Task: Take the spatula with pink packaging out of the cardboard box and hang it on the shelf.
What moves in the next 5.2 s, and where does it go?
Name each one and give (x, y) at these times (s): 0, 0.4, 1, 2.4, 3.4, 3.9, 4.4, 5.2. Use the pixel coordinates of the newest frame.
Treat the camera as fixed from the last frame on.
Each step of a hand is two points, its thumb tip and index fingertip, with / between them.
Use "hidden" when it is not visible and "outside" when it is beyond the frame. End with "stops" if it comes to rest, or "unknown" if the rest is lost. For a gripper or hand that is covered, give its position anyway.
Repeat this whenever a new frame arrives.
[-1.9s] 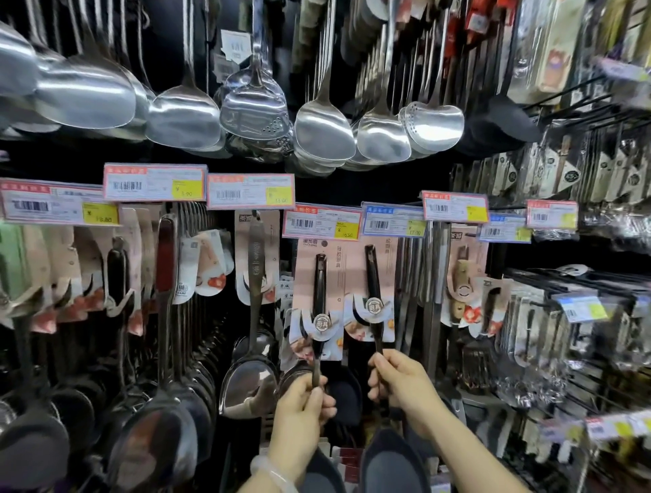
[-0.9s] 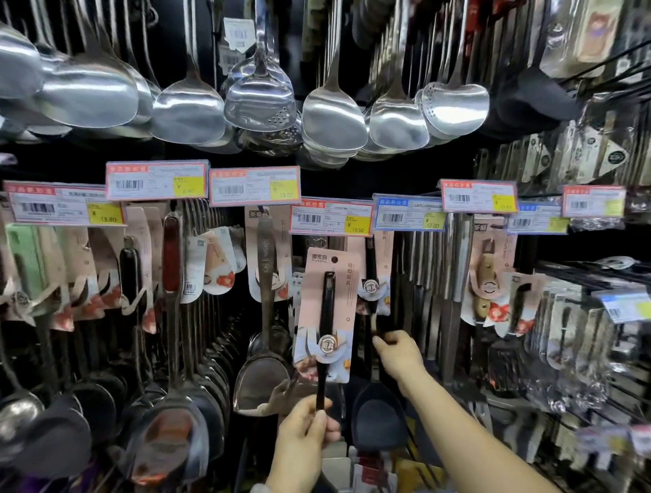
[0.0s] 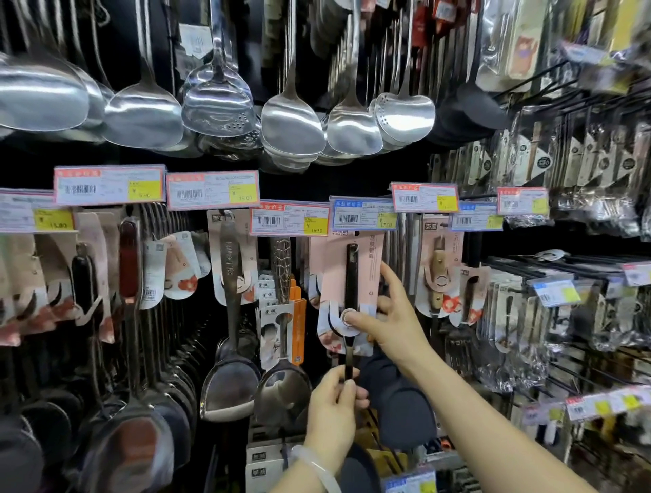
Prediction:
black spatula with pink packaging: (349, 361) (348, 346) (347, 350) (332, 313) (334, 319) stops
left hand: (349, 377)/(360, 371) (347, 360)/(358, 353) (347, 365)/(359, 359) (331, 335)/(337, 330) outside outside outside outside
right hand: (345, 314)/(373, 259) (345, 298)/(371, 245) (346, 303)/(375, 257) (336, 284)/(350, 253) outside outside outside outside

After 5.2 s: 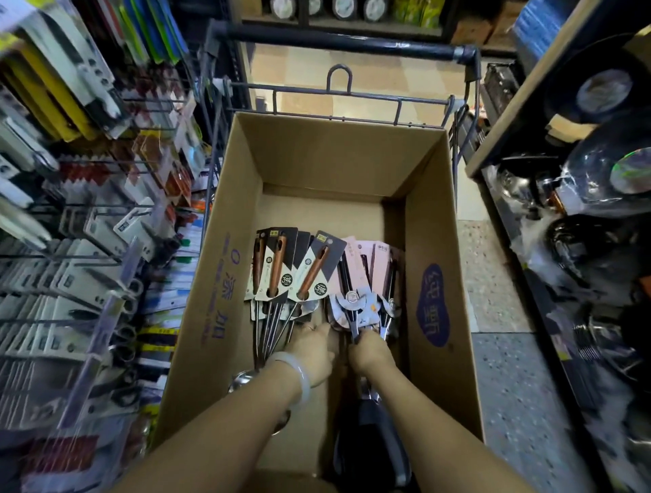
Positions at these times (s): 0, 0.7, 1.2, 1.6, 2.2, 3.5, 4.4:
black spatula with pink packaging: (358, 351) (356, 316) (316, 313) (315, 319) (291, 299) hidden hidden
black spatula with pink packaging: hidden hidden (381, 355) (373, 352) (349, 309) hidden hidden
left hand: (328, 349)/(327, 327) (358, 301)/(362, 303) (317, 299)/(329, 300) (317, 305)/(327, 306) (291, 286)/(303, 288) unknown
right hand: (355, 347)/(353, 348) (354, 314)/(351, 317) (376, 326)/(376, 325) (376, 349)/(382, 347) (352, 309)/(352, 306) unknown

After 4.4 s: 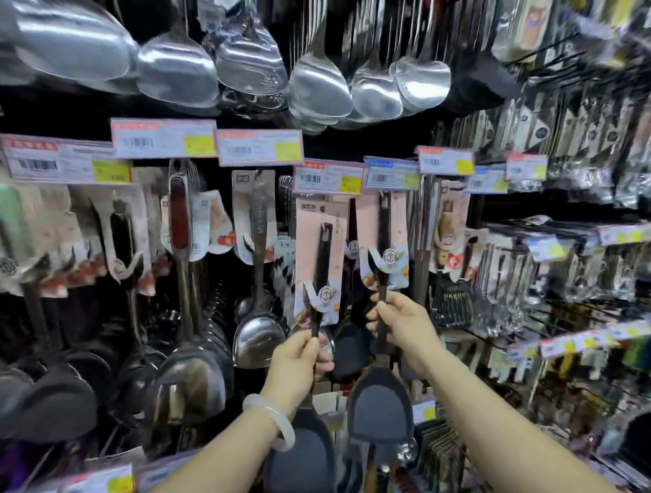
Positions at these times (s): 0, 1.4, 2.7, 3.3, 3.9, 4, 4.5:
black spatula with pink packaging: (314, 341) (334, 346) (332, 324) (321, 330) (362, 325) (366, 320) (372, 295)
black spatula with pink packaging: (382, 303) (373, 298) (374, 295) (355, 282) (336, 245) stops
left hand: (315, 338)/(329, 341) (332, 339)/(345, 338) (332, 322)/(343, 320) (320, 331)/(334, 328) (359, 326)/(372, 324) (365, 321)/(377, 320) (369, 299)/(381, 298)
right hand: (377, 303)/(369, 302) (372, 300)/(367, 300) (372, 300)/(363, 296) (355, 285)/(348, 288) (361, 291)/(367, 277) (367, 285)/(373, 275) (374, 266)/(377, 257)

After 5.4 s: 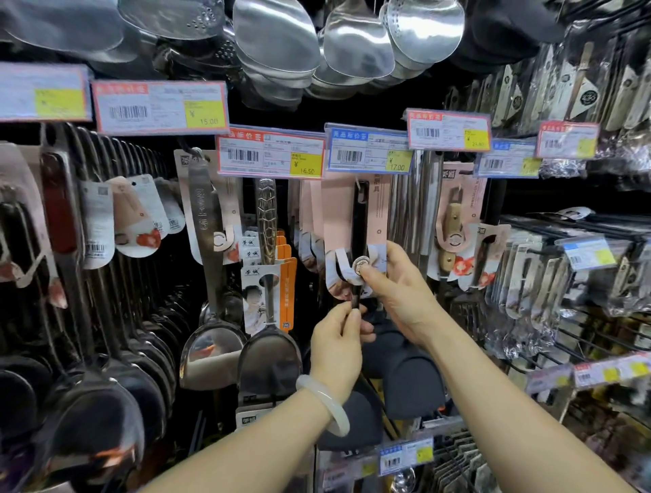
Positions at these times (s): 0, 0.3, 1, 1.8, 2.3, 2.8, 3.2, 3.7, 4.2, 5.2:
black spatula with pink packaging: (355, 302) (352, 304) (350, 300) (333, 278) (332, 289) (339, 307) stops
left hand: (355, 306)/(371, 305) (351, 310)/(366, 309) (349, 305)/(363, 303) (334, 290)/(347, 289) (334, 308)/(331, 289) (487, 434)/(482, 373) outside outside outside outside
right hand: (357, 265)/(361, 247) (355, 272)/(357, 257) (351, 262)/(353, 241) (323, 259)/(348, 209) (336, 281)/(350, 234) (524, 450)/(518, 397) outside outside outside outside

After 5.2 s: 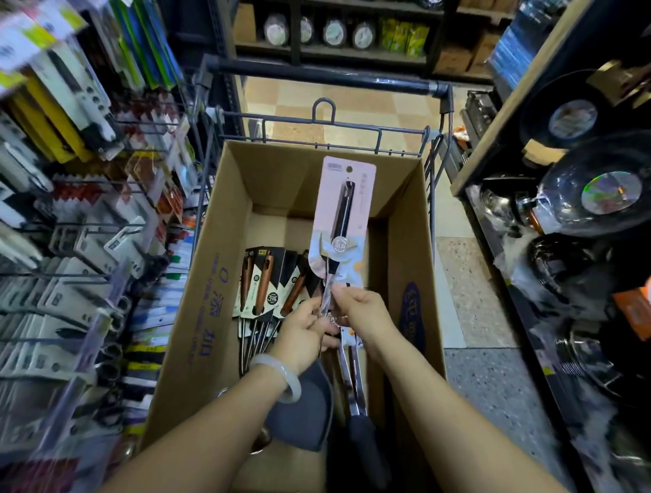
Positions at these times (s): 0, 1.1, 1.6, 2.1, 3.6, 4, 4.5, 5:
black spatula with pink packaging: (325, 303) (285, 288) (255, 246) outside hidden hidden hidden hidden
black spatula with pink packaging: (352, 361) (359, 348) (333, 262) (95, 462) hidden hidden hidden hidden
left hand: (325, 316)/(334, 298) (285, 301)/(295, 292) (256, 261)/(269, 255) outside/(3, 472) unknown
right hand: (331, 287)/(325, 304) (358, 363)/(354, 359) (331, 274)/(322, 269) (164, 353)/(141, 369) unknown

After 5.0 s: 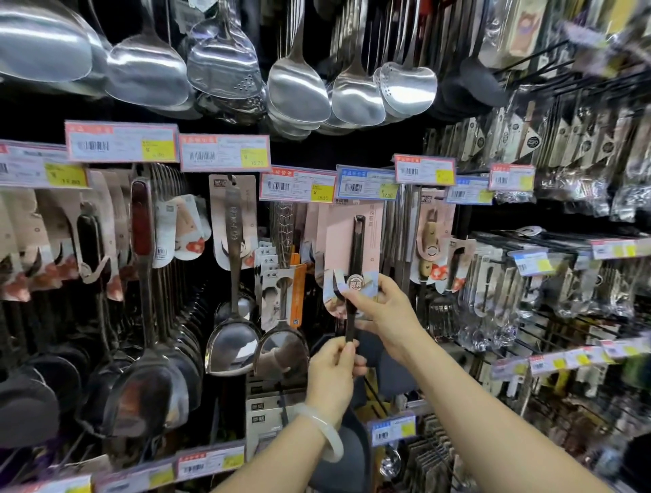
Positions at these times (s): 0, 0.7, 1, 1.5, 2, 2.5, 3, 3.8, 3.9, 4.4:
black spatula with pink packaging: (350, 327) (350, 317) (353, 304) (352, 311) (354, 307) (358, 316) (345, 299) (345, 299) (345, 299) hidden
left hand: (348, 341)/(361, 342) (353, 329)/(364, 335) (355, 318)/(365, 324) (353, 326)/(364, 328) (353, 320)/(364, 322) (359, 328)/(371, 330) (342, 321)/(354, 326) (347, 333)/(331, 306) (375, 348)/(359, 308) outside
right hand: (344, 289)/(352, 277) (342, 279)/(349, 266) (351, 267)/(356, 251) (349, 275)/(353, 265) (354, 272)/(354, 263) (354, 278)/(354, 269) (344, 271)/(363, 259) (378, 331)/(373, 298) (397, 352)/(392, 320) outside

